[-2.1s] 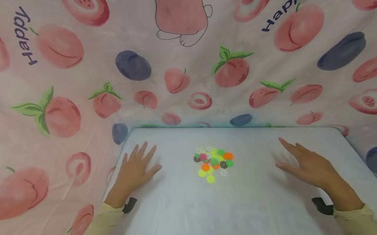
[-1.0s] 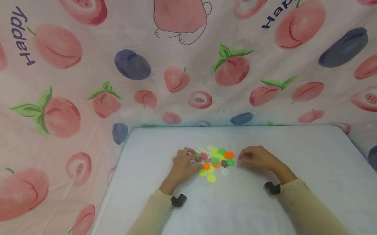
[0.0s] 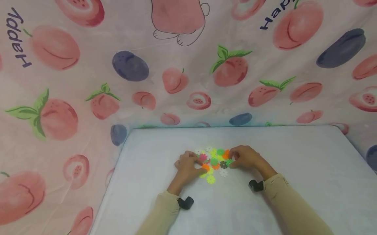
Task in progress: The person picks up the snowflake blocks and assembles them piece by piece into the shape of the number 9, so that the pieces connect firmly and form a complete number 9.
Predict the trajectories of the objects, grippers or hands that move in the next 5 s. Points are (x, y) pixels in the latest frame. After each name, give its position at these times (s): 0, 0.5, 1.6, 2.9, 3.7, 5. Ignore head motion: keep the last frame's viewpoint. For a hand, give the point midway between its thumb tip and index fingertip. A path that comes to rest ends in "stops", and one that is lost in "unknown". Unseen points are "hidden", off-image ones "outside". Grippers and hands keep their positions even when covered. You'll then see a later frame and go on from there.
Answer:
green snowflake block: (229, 163) (229, 163) (225, 162) (215, 164) (213, 165) (210, 166)
right hand: (230, 163) (232, 161) (230, 161) (220, 166) (218, 168) (224, 160)

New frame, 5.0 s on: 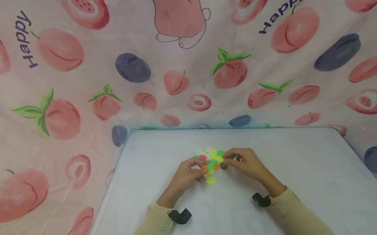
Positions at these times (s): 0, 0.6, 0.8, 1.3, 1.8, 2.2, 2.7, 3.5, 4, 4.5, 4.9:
orange snowflake block: (204, 168) (202, 169) (202, 169) (201, 171) (201, 172) (202, 175) stops
orange snowflake block: hidden (227, 155) (227, 155) (228, 155) (227, 156) (225, 157) (221, 160) (214, 164) stops
right hand: (224, 161) (229, 154) (230, 154) (229, 154) (231, 153) (228, 155) (222, 157) (217, 161) (215, 162) stops

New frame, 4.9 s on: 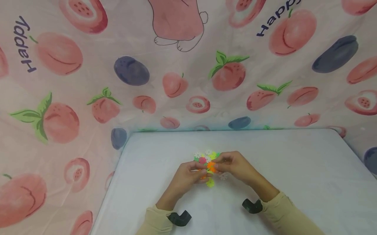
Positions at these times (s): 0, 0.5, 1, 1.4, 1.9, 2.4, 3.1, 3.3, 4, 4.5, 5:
white snowflake block: (223, 177) (223, 177) (223, 177) (223, 177) (223, 177) (223, 177) (223, 177) (223, 176) (223, 175) (221, 171) (217, 168)
right hand: (213, 165) (214, 164) (214, 164) (212, 166) (213, 166) (219, 166) (223, 175) (223, 175) (224, 173) (223, 170) (220, 167)

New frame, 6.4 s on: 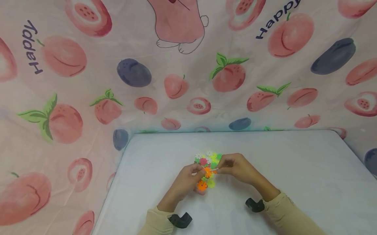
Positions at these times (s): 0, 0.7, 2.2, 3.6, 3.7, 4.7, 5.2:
white snowflake block: (213, 170) (213, 171) (206, 165) (204, 162) (205, 162) (206, 168) (207, 168)
brown snowflake block: hidden hidden hidden (223, 170) (223, 169) (215, 165) (213, 165)
right hand: (218, 171) (218, 174) (218, 166) (227, 169) (226, 168) (217, 162) (216, 164)

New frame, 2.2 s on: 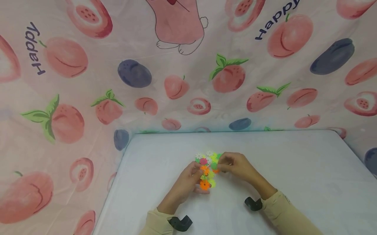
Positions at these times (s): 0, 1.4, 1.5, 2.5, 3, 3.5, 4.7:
brown snowflake block: hidden (224, 170) (224, 170) (215, 165) stops
right hand: (218, 166) (227, 170) (227, 168) (217, 163) (216, 164) (216, 167) (215, 168)

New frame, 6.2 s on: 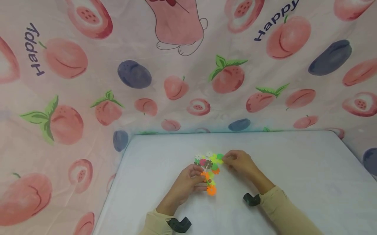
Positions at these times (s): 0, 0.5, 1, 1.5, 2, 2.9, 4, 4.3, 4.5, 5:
orange snowflake block: (211, 191) (214, 194) (216, 194) (217, 194) (216, 193) (213, 196) (210, 202) (213, 200) (214, 199) (218, 201)
green snowflake block: (209, 183) (210, 187) (212, 187) (212, 188) (211, 187) (209, 190) (208, 194) (209, 193) (210, 192) (213, 195)
orange snowflake block: (206, 176) (206, 180) (207, 181) (207, 182) (206, 182) (205, 184) (205, 187) (206, 186) (206, 185) (207, 188)
white snowflake block: (206, 169) (205, 173) (206, 173) (206, 173) (206, 172) (206, 174) (204, 177) (206, 176) (206, 176) (207, 179)
brown snowflake block: (209, 164) (207, 167) (207, 168) (207, 168) (207, 168) (207, 169) (209, 172) stops
orange snowflake block: hidden (226, 160) (226, 162) (224, 166) (218, 167) (214, 168) stops
right hand: (224, 159) (227, 159) (229, 163) (227, 165) (220, 164) (216, 168) (218, 172) (217, 170) (215, 168) (214, 168)

